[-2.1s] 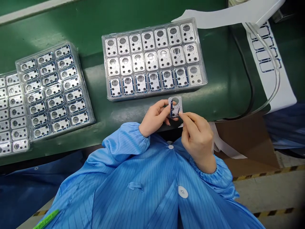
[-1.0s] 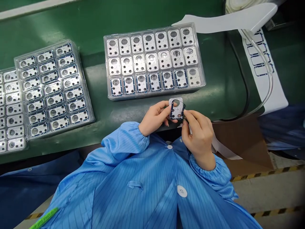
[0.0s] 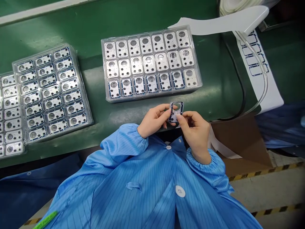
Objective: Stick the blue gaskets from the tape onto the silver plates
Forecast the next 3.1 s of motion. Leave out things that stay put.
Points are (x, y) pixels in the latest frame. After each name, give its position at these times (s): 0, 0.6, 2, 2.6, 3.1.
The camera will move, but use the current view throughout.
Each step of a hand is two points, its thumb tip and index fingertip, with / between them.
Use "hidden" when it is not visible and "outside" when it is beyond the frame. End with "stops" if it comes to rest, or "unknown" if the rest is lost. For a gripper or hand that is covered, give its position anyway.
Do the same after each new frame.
silver plate: (176, 112) (177, 113) (173, 120) (176, 116) (186, 68)
blue gasket: (175, 116) (176, 116) (173, 123) (175, 120) hidden
left hand: (177, 110)/(179, 109) (178, 111)/(180, 109) (175, 110)/(177, 116) (182, 102)/(181, 107) (191, 65)/(188, 65)
right hand: (178, 116)/(180, 118) (181, 116)/(180, 119) (178, 121)/(178, 127) (190, 117)/(181, 122) (209, 124)/(195, 126)

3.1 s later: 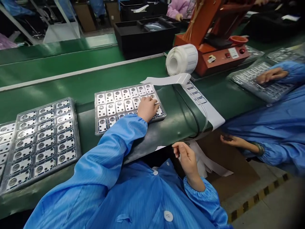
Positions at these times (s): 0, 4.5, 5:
blue gasket: hidden (258, 183) (228, 166)
white gasket tape strip: (201, 102) (215, 134) (209, 134)
left hand: (158, 104)/(157, 104) (246, 188)/(227, 182) (216, 158)/(219, 160)
right hand: (179, 144)/(172, 147) outside/(299, 209) (293, 218)/(278, 216)

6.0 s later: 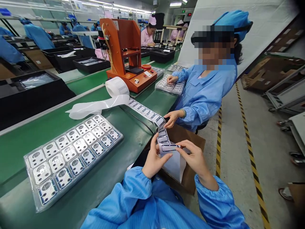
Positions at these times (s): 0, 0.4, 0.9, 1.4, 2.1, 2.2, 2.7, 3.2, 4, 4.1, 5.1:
silver plate: (42, 172) (42, 172) (42, 172) (42, 172) (42, 172) (42, 172) (45, 176) (40, 175) (107, 171) stops
blue gasket: (170, 148) (168, 151) (170, 154) (172, 162) (146, 153) (143, 154) (135, 157) (131, 159) (113, 173) stops
white gasket tape strip: (162, 126) (160, 131) (161, 129) (161, 124) (146, 114) stops
left hand: (172, 152)/(158, 135) (168, 153)/(165, 148) (168, 156)/(168, 151) (170, 174)/(163, 156) (95, 178)/(95, 168) (79, 174)/(78, 166) (52, 177)/(41, 168) (52, 174)/(41, 166) (107, 168)/(109, 164) stops
right hand: (176, 147)/(175, 147) (179, 149)/(175, 144) (176, 151)/(175, 153) (183, 162)/(178, 164) (152, 152)/(151, 152) (149, 153)/(147, 153) (142, 157)/(139, 158) (134, 160)/(135, 158) (115, 172)/(117, 171) stops

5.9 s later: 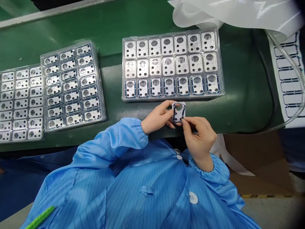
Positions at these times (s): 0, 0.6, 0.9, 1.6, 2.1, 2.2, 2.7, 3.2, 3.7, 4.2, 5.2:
silver plate: (179, 112) (178, 111) (177, 111) (178, 112) (178, 113) (178, 113) (179, 113) (182, 119) (183, 120) (185, 121) (187, 121)
blue gasket: (179, 116) (177, 115) (177, 115) (178, 117) (178, 117) (178, 117) (180, 118) (182, 123) (183, 124) (184, 124) (186, 124)
left hand: (178, 110)/(180, 106) (175, 109)/(179, 105) (174, 108)/(178, 104) (177, 109)/(179, 104) (176, 109)/(180, 104) (176, 109)/(180, 105) (179, 110)/(181, 106) (184, 115)/(186, 110) (186, 116)/(188, 112) (188, 118)/(190, 112) (188, 122)/(192, 118)
right hand: (185, 121)/(182, 120) (187, 127)/(179, 117) (186, 126)/(181, 117) (187, 126)/(182, 116) (187, 126)/(183, 116) (187, 126)/(183, 116) (191, 126)/(186, 116) (193, 121)/(189, 118) (190, 122)/(188, 124) (189, 123)/(189, 126) (192, 122)/(191, 126)

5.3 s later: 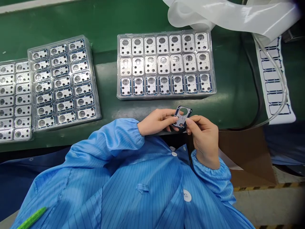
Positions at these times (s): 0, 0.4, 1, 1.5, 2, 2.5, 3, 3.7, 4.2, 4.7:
left hand: (182, 119)/(187, 116) (186, 121)/(186, 115) (181, 119)/(181, 114) (183, 123)/(180, 119) (180, 120)/(180, 118) (181, 122)/(181, 119) (183, 125)/(181, 122) (184, 126)/(181, 123) (188, 129)/(182, 124) (189, 130)/(184, 126)
right hand: (185, 120)/(185, 124) (185, 121)/(185, 126) (182, 122)/(182, 127) (185, 117)/(184, 109) (182, 125)/(179, 124) (186, 121)/(186, 119) (191, 115)/(190, 113) (190, 115)/(188, 113) (199, 114)/(199, 107) (193, 118)/(190, 118)

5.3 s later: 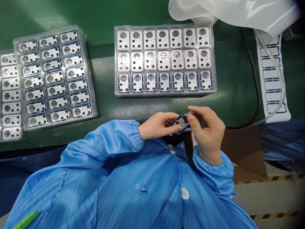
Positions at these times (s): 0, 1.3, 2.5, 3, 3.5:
silver plate: (182, 123) (177, 125) (176, 124) stops
blue gasket: (181, 125) (177, 127) (175, 127) stops
left hand: (186, 129)/(182, 128) (182, 129)/(175, 130) (184, 119)/(180, 117) (181, 113)/(176, 121) (180, 115)/(178, 118)
right hand: (187, 116)/(186, 111) (183, 115)/(182, 117) (184, 118)/(183, 125) (182, 118)/(181, 125) (184, 117)/(178, 122)

